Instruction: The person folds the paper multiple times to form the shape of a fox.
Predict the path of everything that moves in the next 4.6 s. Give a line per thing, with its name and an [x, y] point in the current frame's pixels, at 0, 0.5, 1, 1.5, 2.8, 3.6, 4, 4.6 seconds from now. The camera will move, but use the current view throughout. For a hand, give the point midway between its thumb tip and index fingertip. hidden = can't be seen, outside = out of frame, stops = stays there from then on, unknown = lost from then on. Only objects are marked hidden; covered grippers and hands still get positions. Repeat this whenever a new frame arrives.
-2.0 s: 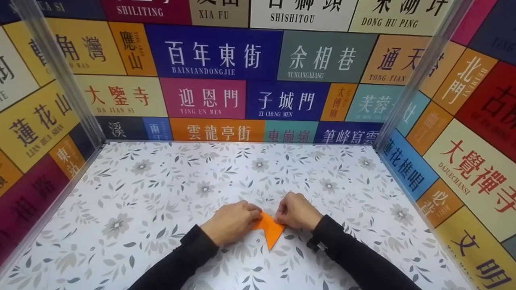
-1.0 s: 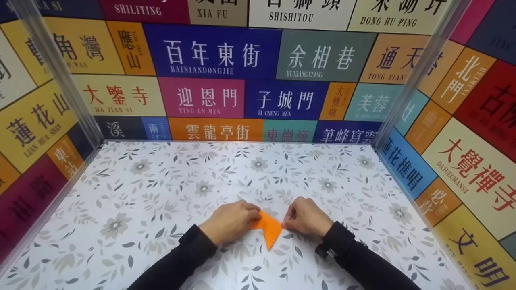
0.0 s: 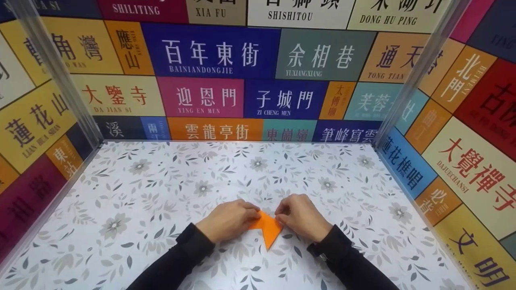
orange origami paper: [268, 226] [264, 227] [258, 222] [254, 221] [256, 222] [261, 223] stops
left hand: [264, 215] [261, 215] [252, 211] [236, 209] [248, 211] [259, 227] [261, 229] [266, 231]
right hand: [281, 213] [271, 216] stops

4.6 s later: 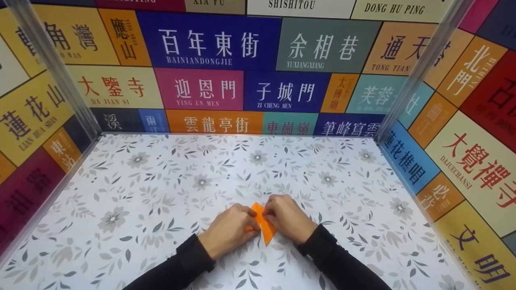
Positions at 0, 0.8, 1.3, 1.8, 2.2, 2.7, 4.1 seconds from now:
left hand: [264, 226] [262, 233] [262, 234] [262, 233] [262, 233] [259, 225] [259, 199]

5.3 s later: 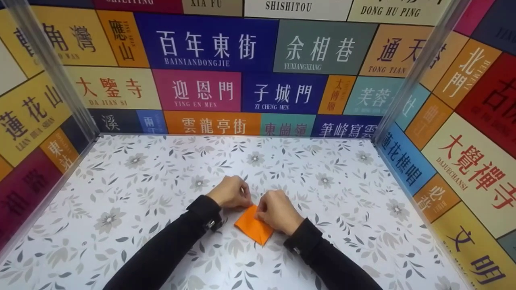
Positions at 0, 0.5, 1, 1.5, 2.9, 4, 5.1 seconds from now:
left hand: [255, 200] [252, 203] [247, 209] [242, 215] [238, 219] [253, 223] [263, 234]

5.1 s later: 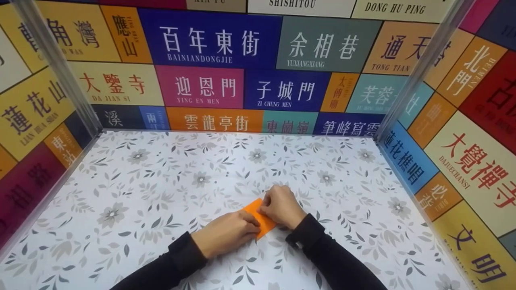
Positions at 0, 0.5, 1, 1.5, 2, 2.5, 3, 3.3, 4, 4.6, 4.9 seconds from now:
orange origami paper: [260, 218] [260, 218] [261, 218] [261, 219] [262, 219] [261, 219] [262, 218] [260, 213] [260, 202] [260, 186] [258, 181]
left hand: [264, 231] [263, 230] [263, 230] [264, 230] [263, 230] [263, 231] [263, 231] [264, 228] [256, 210] [247, 198] [241, 193]
right hand: [266, 206] [267, 205] [267, 195] [264, 196] [263, 195] [261, 195] [262, 195] [263, 191] [268, 179] [269, 167] [269, 164]

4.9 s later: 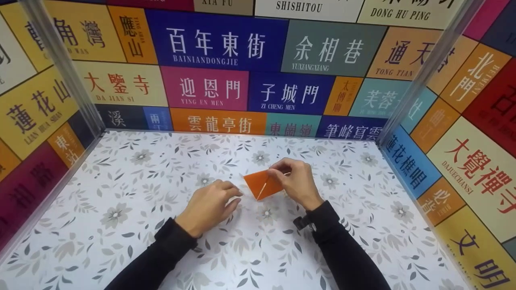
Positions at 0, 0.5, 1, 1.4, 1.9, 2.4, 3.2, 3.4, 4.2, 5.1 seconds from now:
orange origami paper: [263, 184] [257, 185] [253, 182] [249, 185] [255, 183] [255, 190] [255, 199] [254, 200] [256, 201] [260, 202]
left hand: [246, 195] [239, 189] [236, 185] [234, 184] [233, 184] [233, 184] [235, 188] [235, 190] [239, 193] [259, 207]
right hand: [274, 166] [269, 170] [267, 172] [265, 179] [268, 185] [266, 194] [264, 211] [263, 213] [272, 201] [272, 204]

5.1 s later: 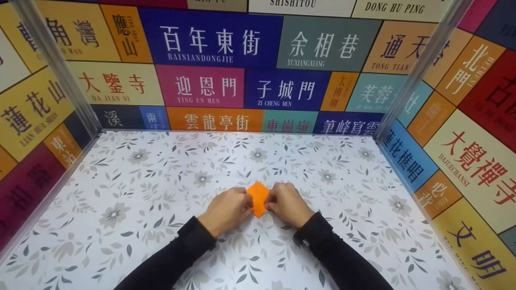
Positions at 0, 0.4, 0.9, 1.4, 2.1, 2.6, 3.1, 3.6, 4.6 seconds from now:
left hand: [257, 204] [263, 209] [262, 208] [247, 196] [249, 195] [258, 200] stops

